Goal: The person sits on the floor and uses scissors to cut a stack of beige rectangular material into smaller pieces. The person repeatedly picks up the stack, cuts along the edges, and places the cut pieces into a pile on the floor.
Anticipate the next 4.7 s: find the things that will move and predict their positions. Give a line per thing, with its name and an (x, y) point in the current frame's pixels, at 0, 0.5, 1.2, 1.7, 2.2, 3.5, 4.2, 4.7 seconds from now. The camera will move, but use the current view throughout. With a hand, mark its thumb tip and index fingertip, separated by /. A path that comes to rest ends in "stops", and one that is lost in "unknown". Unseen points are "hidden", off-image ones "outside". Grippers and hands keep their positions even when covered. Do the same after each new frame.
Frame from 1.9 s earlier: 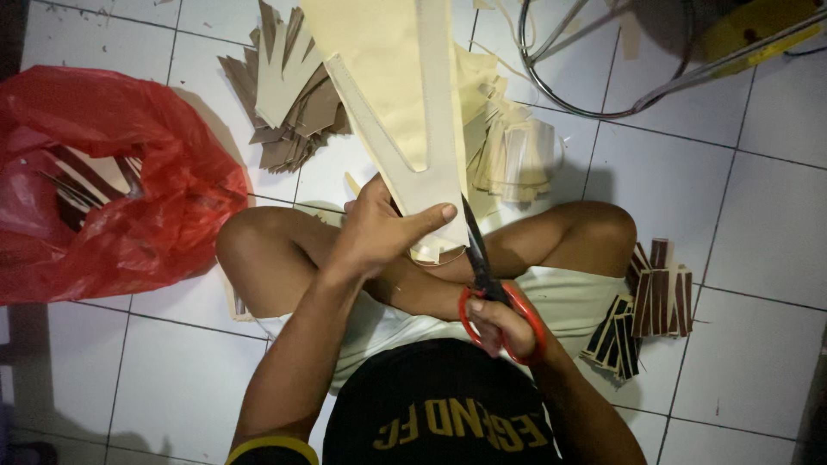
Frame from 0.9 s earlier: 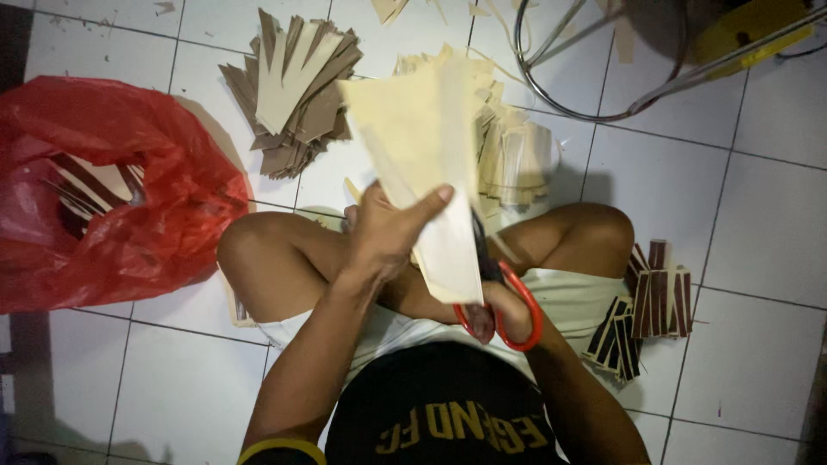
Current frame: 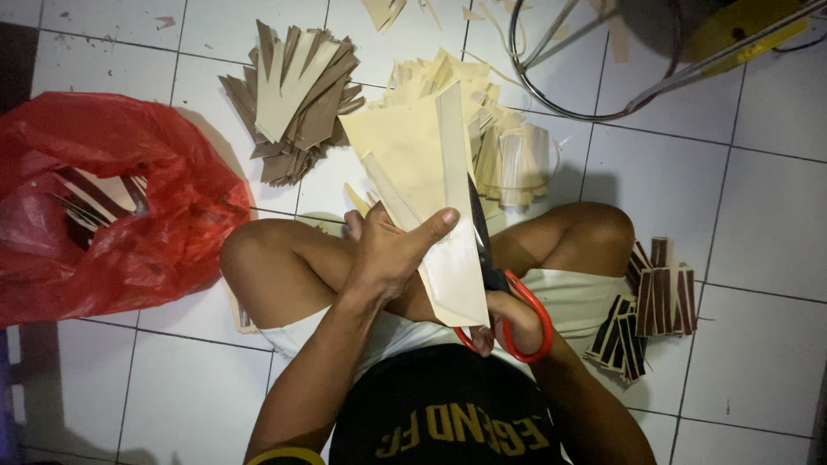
red-handled scissors: (492, 279) (492, 283) (495, 262) (507, 252) (523, 229) (479, 281) stops
beige V-shaped material piece: (429, 213) (428, 227) (441, 258) (419, 276) (421, 162) (420, 110) (432, 123) (440, 150)
left hand: (453, 217)/(451, 206) (443, 208)/(438, 193) (459, 245)/(460, 231) (436, 262)/(439, 234) (466, 240)/(455, 214) (439, 202)/(436, 169) (438, 202)/(431, 158) (446, 218)/(447, 171)
right hand: (483, 292)/(467, 311) (479, 304)/(471, 322) (482, 283)/(471, 298) (487, 259)/(492, 291) (483, 240)/(472, 241) (467, 300)/(471, 314) (473, 303)/(476, 323) (464, 294)/(469, 313)

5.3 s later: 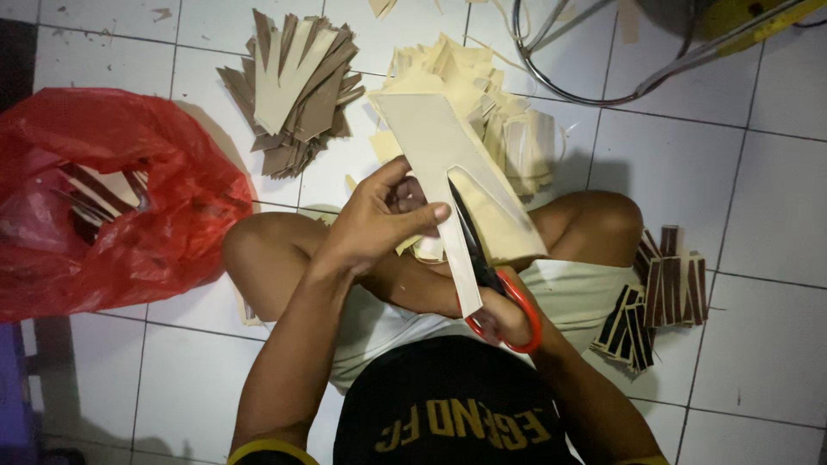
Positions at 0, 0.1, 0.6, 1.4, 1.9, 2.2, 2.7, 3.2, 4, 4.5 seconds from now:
red-handled scissors: (486, 274) (483, 279) (488, 283) (499, 277) (497, 285) (494, 288) (502, 296) (508, 294) (488, 270) (482, 266)
beige V-shaped material piece: (442, 174) (436, 183) (435, 188) (460, 189) (463, 208) (457, 213) (473, 219) (476, 240) (488, 283) (470, 306)
left hand: (441, 204)/(441, 169) (425, 186)/(425, 150) (413, 180)/(407, 142) (406, 209)/(409, 178) (441, 211)/(447, 191) (434, 207)/(441, 180) (448, 204)/(443, 172) (450, 203)/(439, 156) (451, 193)/(443, 191) (456, 211)/(453, 211)
right hand: (473, 294)/(468, 310) (475, 297)/(469, 314) (475, 298)/(480, 323) (486, 298)/(491, 315) (486, 307)/(505, 326) (486, 311)/(502, 333) (479, 303)/(477, 318) (473, 288)/(458, 300) (485, 250)/(447, 265) (471, 284)/(457, 282)

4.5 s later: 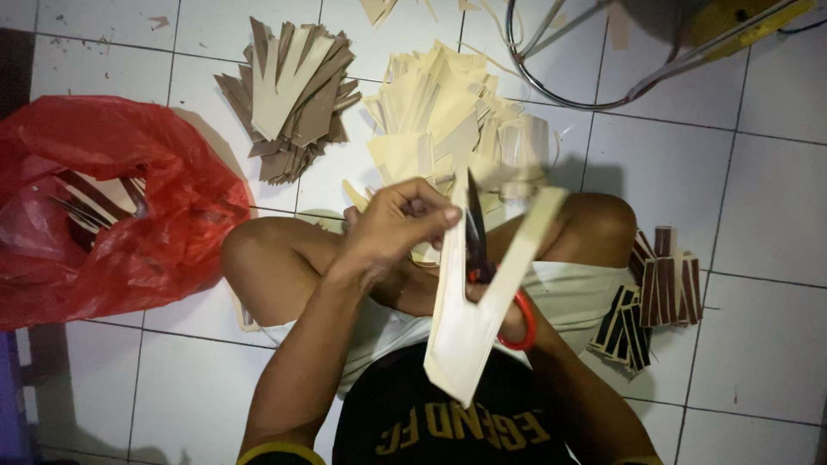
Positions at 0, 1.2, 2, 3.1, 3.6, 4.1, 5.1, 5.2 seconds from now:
red-handled scissors: (479, 269) (505, 263) (475, 273) (488, 278) (483, 277) (490, 268) (488, 253) (490, 262)
beige V-shaped material piece: (469, 307) (400, 102) (416, 124) (410, 171) (420, 184) (440, 204) (430, 214) (435, 225)
left hand: (454, 213)/(450, 213) (335, 158)/(321, 138) (444, 215)/(442, 177) (368, 160)/(387, 140) (433, 187)/(424, 161) (455, 205)/(449, 174) (444, 184)/(448, 182) (450, 194)/(455, 195)
right hand: (469, 287)/(455, 285) (492, 280)/(492, 287) (465, 293)/(466, 305) (479, 299)/(480, 316) (470, 295)/(474, 311) (468, 276)/(475, 302) (475, 271)/(474, 288) (477, 280)/(475, 283)

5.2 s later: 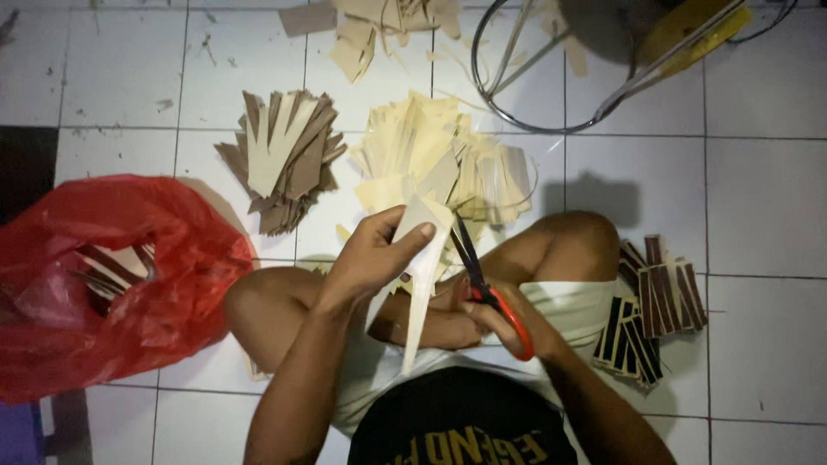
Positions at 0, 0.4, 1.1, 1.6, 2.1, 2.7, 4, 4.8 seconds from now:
beige V-shaped material piece: (421, 258) (433, 266) (270, 147) stops
beige V-shaped material piece: hidden hidden (403, 231) (406, 232) (378, 196) (364, 189) (411, 222) (413, 249)
left hand: (430, 228)/(437, 228) (449, 241)/(453, 241) (251, 160)/(244, 151) (398, 208)/(374, 201) (388, 206)/(373, 183) (397, 212)/(399, 212) (440, 251)/(438, 243) (428, 234)/(419, 227)
right hand: (469, 307)/(469, 310) (470, 293)/(460, 270) (466, 296)/(474, 295) (472, 303)/(478, 297) (471, 302)/(478, 310) (467, 322)/(461, 317) (469, 318)/(481, 342) (474, 318)/(467, 337)

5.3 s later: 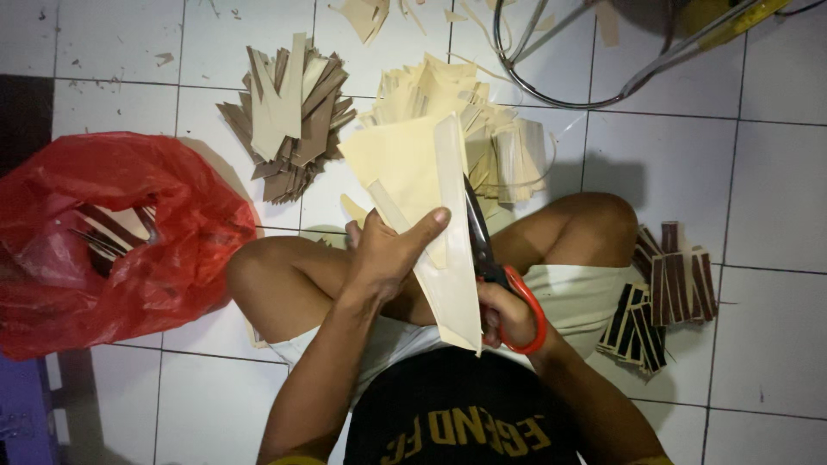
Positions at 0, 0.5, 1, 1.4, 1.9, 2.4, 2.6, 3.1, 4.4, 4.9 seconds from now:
red-handled scissors: (491, 269) (490, 259) (520, 242) (511, 239) (480, 256) (480, 277) (481, 280) (480, 285) (475, 283) (478, 289)
beige V-shaped material piece: (433, 245) (437, 262) (402, 305) (393, 166) (351, 153) (397, 99) (410, 101) (419, 125) (428, 181) (427, 195)
left hand: (448, 218)/(444, 207) (452, 241)/(454, 227) (411, 291)/(420, 265) (450, 228)/(449, 216) (444, 193)/(440, 180) (435, 202)/(433, 178) (441, 213)/(437, 194) (429, 199)/(429, 168) (415, 182)/(415, 161) (412, 194)/(411, 170)
right hand: (479, 286)/(472, 305) (472, 272)/(477, 302) (501, 250)/(483, 261) (476, 241)/(466, 250) (462, 262)/(462, 259) (468, 292)/(477, 315) (471, 297)/(483, 321) (466, 303)/(482, 323) (463, 300)/(477, 320) (468, 303)/(475, 324)

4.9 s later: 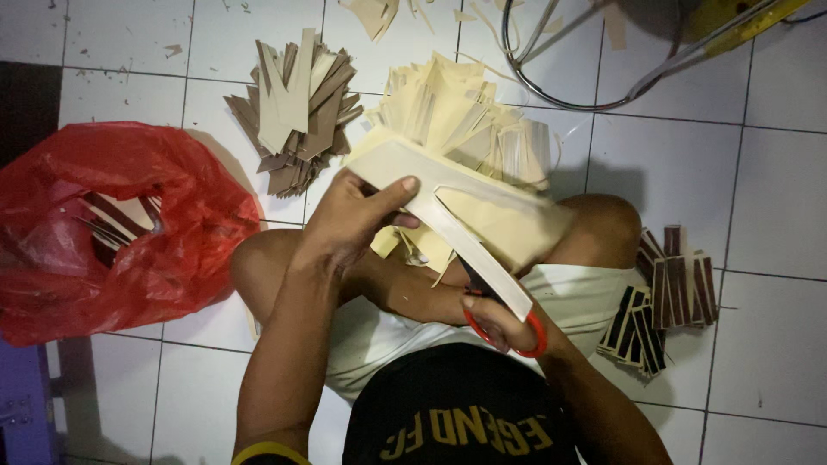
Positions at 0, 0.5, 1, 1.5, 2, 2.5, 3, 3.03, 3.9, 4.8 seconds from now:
red-handled scissors: (481, 287) (491, 280) (498, 281) (504, 293) (502, 288) (494, 289) (502, 288) (503, 287) (480, 263) (506, 276)
beige V-shaped material piece: (433, 191) (457, 189) (463, 193) (455, 216) (465, 214) (474, 216) (484, 228) (485, 230) (471, 276) (385, 317)
left hand: (419, 189)/(417, 165) (434, 192)/(427, 168) (401, 209)/(404, 182) (438, 212)/(441, 195) (447, 221)/(446, 201) (454, 208)/(454, 182) (465, 223)/(456, 169) (465, 225)/(456, 170) (452, 201)/(441, 159) (437, 254)/(446, 247)
right hand: (471, 300)/(476, 321) (477, 296)/(479, 314) (487, 299)/(490, 314) (497, 316)/(510, 330) (491, 308)/(501, 329) (485, 307)/(491, 326) (476, 285)/(466, 308) (478, 284)/(465, 305) (471, 290)/(462, 307) (508, 306)/(498, 287)

